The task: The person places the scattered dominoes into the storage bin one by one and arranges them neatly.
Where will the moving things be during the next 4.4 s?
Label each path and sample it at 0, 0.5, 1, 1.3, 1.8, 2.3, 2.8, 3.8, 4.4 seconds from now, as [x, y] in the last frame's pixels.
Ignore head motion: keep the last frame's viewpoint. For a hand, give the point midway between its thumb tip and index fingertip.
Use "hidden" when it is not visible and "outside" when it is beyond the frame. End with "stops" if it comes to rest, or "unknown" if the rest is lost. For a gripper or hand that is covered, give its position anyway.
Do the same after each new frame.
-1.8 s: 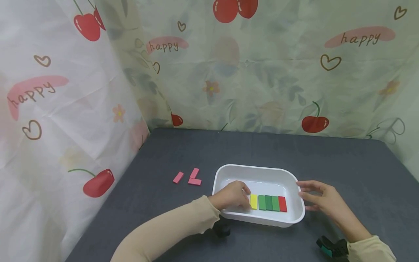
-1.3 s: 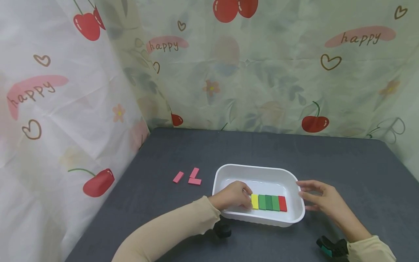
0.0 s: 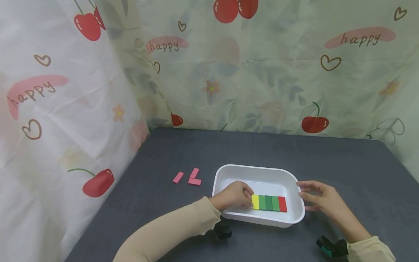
left hand: [251, 199] [249, 187] [232, 165] [215, 157] [192, 157] [178, 163] [178, 172] stops

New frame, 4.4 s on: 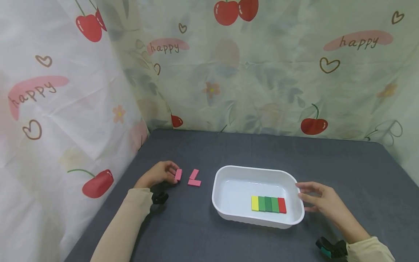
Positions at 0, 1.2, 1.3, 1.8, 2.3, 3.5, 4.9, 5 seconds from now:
pink domino: [178, 175] [222, 182] [227, 185] [241, 193] [246, 198] [247, 202] stops
left hand: [179, 174] [222, 181] [226, 184] [239, 192] [243, 197] [244, 200] stops

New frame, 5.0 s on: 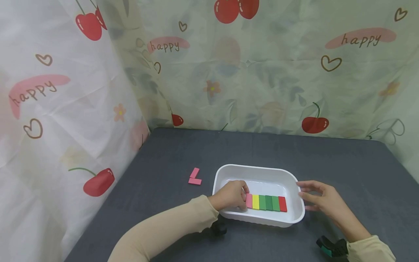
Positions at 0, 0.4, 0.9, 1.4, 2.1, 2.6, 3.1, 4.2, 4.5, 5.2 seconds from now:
left hand: [246, 200] [246, 200] [246, 198] [244, 185] [215, 159] [195, 162] [195, 168] [198, 169] [197, 169] [194, 170]

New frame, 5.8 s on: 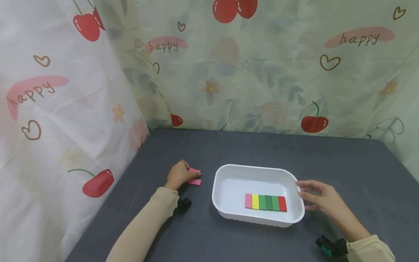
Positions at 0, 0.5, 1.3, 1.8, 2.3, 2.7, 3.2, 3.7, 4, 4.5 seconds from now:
pink domino: [194, 171] [194, 171] [200, 166] [220, 176] [234, 189] [240, 194] [242, 198] stops
left hand: [195, 171] [194, 171] [200, 166] [220, 175] [233, 188] [238, 194] [239, 196] stops

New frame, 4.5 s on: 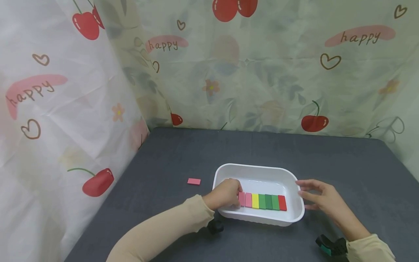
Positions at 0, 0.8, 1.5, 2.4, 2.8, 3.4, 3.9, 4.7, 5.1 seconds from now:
left hand: [239, 197] [240, 197] [239, 196] [234, 181] [220, 171] [199, 174] [198, 181] stops

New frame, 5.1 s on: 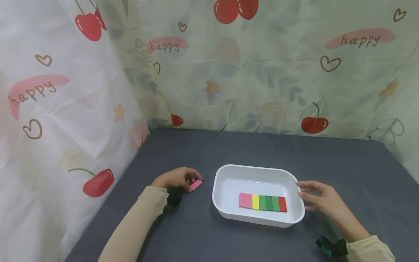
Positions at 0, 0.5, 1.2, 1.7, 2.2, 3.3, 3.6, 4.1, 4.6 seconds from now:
pink domino: [196, 185] [196, 182] [214, 178] [227, 188] [235, 192] [235, 196] [236, 198] [236, 199] hidden
left hand: [197, 183] [198, 181] [216, 176] [229, 185] [236, 190] [231, 194] stops

